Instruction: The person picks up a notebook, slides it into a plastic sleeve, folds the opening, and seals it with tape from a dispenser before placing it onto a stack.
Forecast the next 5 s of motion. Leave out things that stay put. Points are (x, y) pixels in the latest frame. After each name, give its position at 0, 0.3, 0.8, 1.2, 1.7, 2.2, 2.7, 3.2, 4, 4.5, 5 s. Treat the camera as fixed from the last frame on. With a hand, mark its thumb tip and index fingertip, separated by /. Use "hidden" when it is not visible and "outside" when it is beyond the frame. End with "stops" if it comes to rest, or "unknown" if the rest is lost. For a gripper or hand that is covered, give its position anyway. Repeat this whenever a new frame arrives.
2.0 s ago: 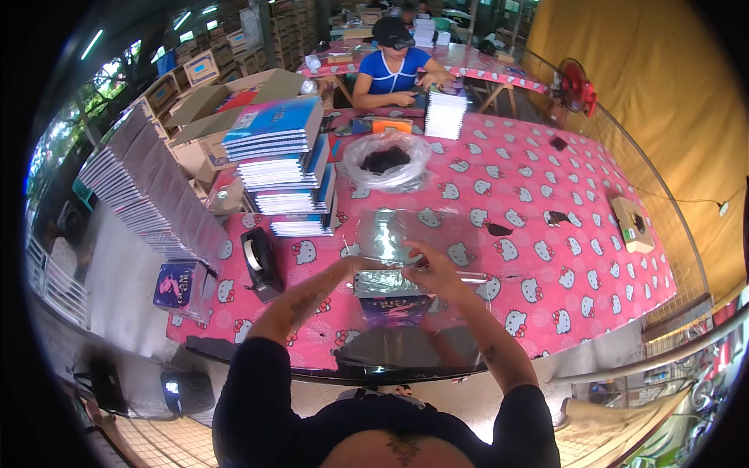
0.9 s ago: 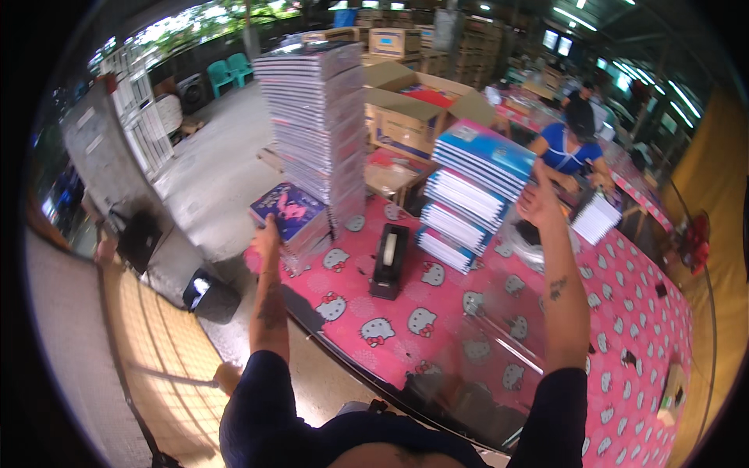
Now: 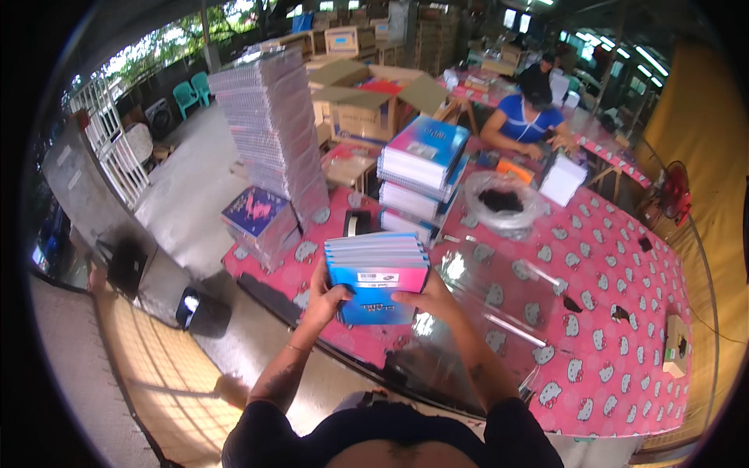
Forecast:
blue and purple spiral notebook bundle: (377, 278) (364, 302) (385, 303) (473, 318) (499, 320) stops
clear plastic wrapping sheet: (486, 310) (486, 310) (486, 310) (486, 310) (486, 310) (475, 329) (488, 318) (487, 318) (490, 316) stops
left hand: (344, 292)/(339, 254) (344, 322)/(340, 294) (368, 311)/(368, 275) (457, 304)/(448, 299) (475, 305)/(463, 301) (427, 352)/(429, 344) (459, 290)/(451, 297) (452, 297)/(452, 300) (490, 276)/(490, 272) (512, 273)/(516, 267) (504, 306)/(506, 304)
right hand: (395, 302)/(416, 246) (372, 321)/(391, 285) (375, 319)/(391, 277) (502, 341)/(491, 340) (518, 345)/(517, 343) (485, 392)/(487, 386) (539, 354)/(539, 344) (537, 355)/(531, 355) (469, 352)/(485, 331) (472, 353)/(483, 332) (464, 347)/(483, 327)

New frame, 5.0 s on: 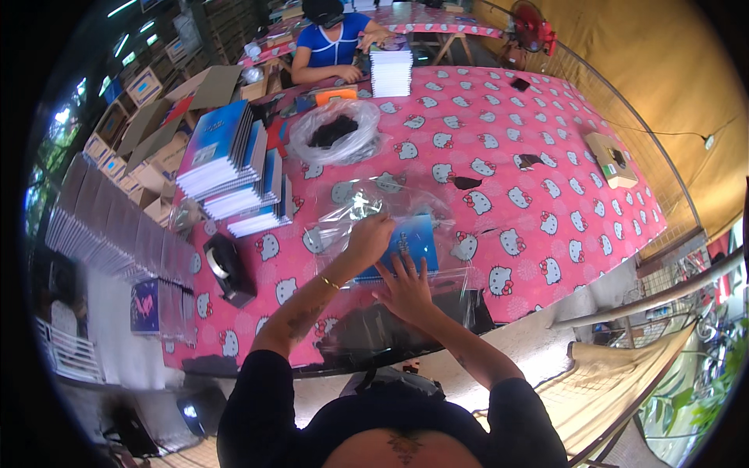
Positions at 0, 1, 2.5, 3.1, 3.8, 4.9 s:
blue and purple spiral notebook bundle: (398, 248) (387, 251) (398, 250) (387, 265) (369, 263) (351, 266)
clear plastic wrapping sheet: (392, 238) (384, 242) (390, 249) (386, 254) (357, 245) (340, 249)
left hand: (387, 232)/(388, 228) (394, 264)/(395, 248) (381, 262)/(375, 264) (393, 277)/(378, 276) (255, 278)/(241, 275) (317, 232)/(319, 215)
right hand: (377, 294)/(381, 264) (409, 270)/(408, 240) (408, 285)/(405, 261) (393, 245)/(394, 231) (407, 227)/(402, 213) (325, 257)/(323, 229)

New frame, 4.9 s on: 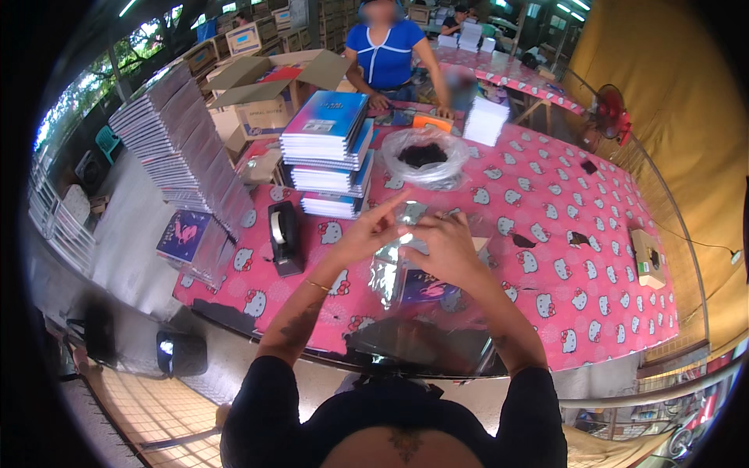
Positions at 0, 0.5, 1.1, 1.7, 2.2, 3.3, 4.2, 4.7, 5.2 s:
blue and purple spiral notebook bundle: (431, 271) (432, 272) (438, 274) (430, 271) (430, 280) (427, 270) (426, 275) (431, 271) (407, 286)
clear plastic wrapping sheet: (426, 254) (435, 255) (439, 255) (426, 253) (432, 265) (425, 255) (424, 259) (433, 257) (406, 269)
left hand: (401, 234)/(409, 220) (437, 245)/(443, 239) (446, 253)/(444, 227) (413, 238)/(420, 214) (420, 279)/(427, 264) (276, 256)/(275, 257) (427, 246)/(419, 248) (441, 271)/(437, 237) (372, 281)/(358, 250)
right hand: (404, 257)/(409, 234) (450, 287)/(442, 260) (440, 227)/(434, 215) (430, 238)/(422, 223) (449, 276)/(447, 261) (446, 246)/(445, 239) (444, 248)/(447, 232) (367, 328)/(365, 306) (425, 281)/(426, 257)

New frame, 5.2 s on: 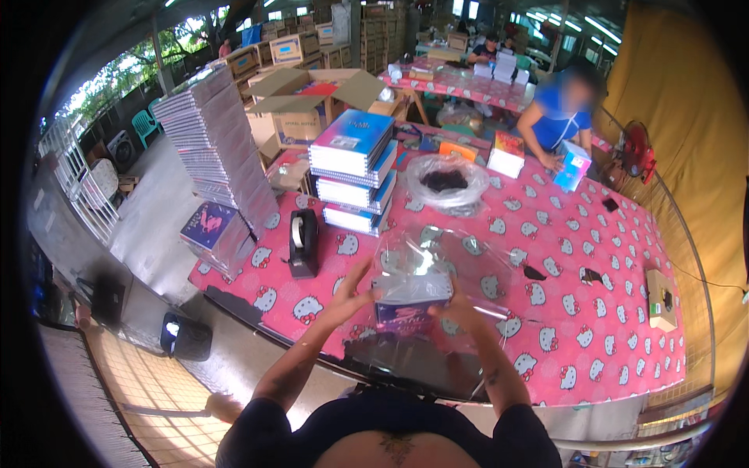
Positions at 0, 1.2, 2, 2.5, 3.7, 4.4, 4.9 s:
blue and purple spiral notebook bundle: (412, 302) (397, 293) (407, 303) (408, 295) (404, 301) (405, 292) (411, 290)
clear plastic wrapping sheet: (413, 285) (398, 277) (410, 284) (410, 279) (407, 285) (405, 279) (410, 275)
left hand: (379, 292)/(370, 261) (375, 270)/(384, 255) (410, 253)/(398, 229) (410, 251)/(409, 249) (399, 289)/(402, 265) (311, 237)/(304, 231) (298, 266)/(300, 267)
right hand: (431, 299)/(435, 277) (382, 301)/(386, 269) (430, 301)/(430, 272) (419, 271)/(420, 258) (422, 292)/(426, 276) (424, 279)/(425, 264) (428, 275)/(429, 260)

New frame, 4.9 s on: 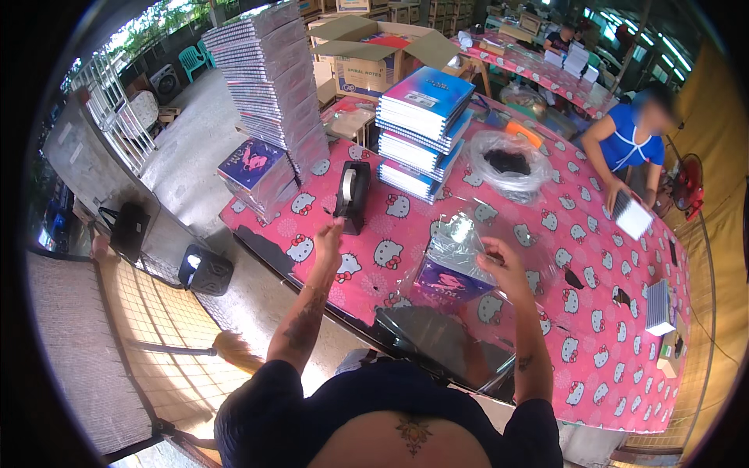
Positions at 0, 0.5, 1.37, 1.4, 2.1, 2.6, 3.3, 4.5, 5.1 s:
blue and purple spiral notebook bundle: (456, 269) (457, 265) (300, 202) (281, 196) (241, 156) stops
blue and pink spiral notebook bundle: (425, 102) (425, 102) (425, 102) (425, 102) (411, 89) (361, 250) (367, 253) (490, 284) (490, 284)
clear plastic wrapping sheet: (459, 253) (460, 254) (300, 202) (281, 196) (241, 156) stops
clear plastic wrapping sheet: hidden hidden (464, 274) (464, 274) (464, 274) (464, 274) (464, 274) (480, 292) (492, 282)
left hand: (339, 219)/(341, 221) (460, 236)/(455, 229) (280, 210)/(267, 201) (264, 201)/(254, 198) (265, 146)/(245, 138) (337, 268)/(329, 228) (356, 267)/(348, 232) (424, 309)/(425, 298) (454, 247)/(452, 245)
right hand: (479, 257)/(481, 242) (474, 260)/(484, 236) (511, 123)/(501, 125) (512, 114)/(504, 119) (434, 60)/(451, 45) (377, 260)/(389, 208) (364, 270)/(377, 230) (482, 347)/(486, 340) (486, 316)/(499, 301)

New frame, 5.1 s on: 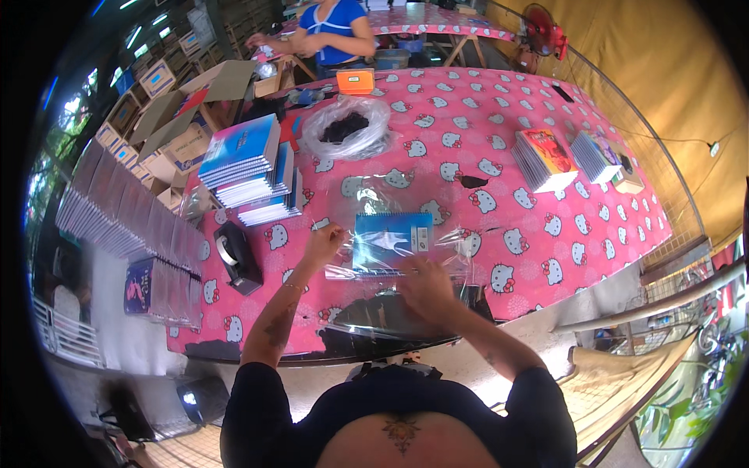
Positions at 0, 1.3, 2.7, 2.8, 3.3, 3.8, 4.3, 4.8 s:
clear plastic wrapping sheet: (396, 240) (399, 231) (386, 243) (388, 242) (378, 244) (392, 242) stops
left hand: (344, 235)/(343, 234) (391, 191)/(393, 183) (404, 261)/(401, 243) (391, 268)/(383, 249) (231, 276)/(232, 276) (324, 267)/(325, 268) (407, 258)/(388, 259) (390, 268)/(389, 251)
right hand: (408, 274)/(410, 254) (389, 274)/(397, 248) (413, 278)/(411, 248) (415, 277)/(412, 251) (415, 274)/(412, 251) (414, 278)/(414, 257) (410, 275)/(414, 254) (412, 186)/(416, 201)

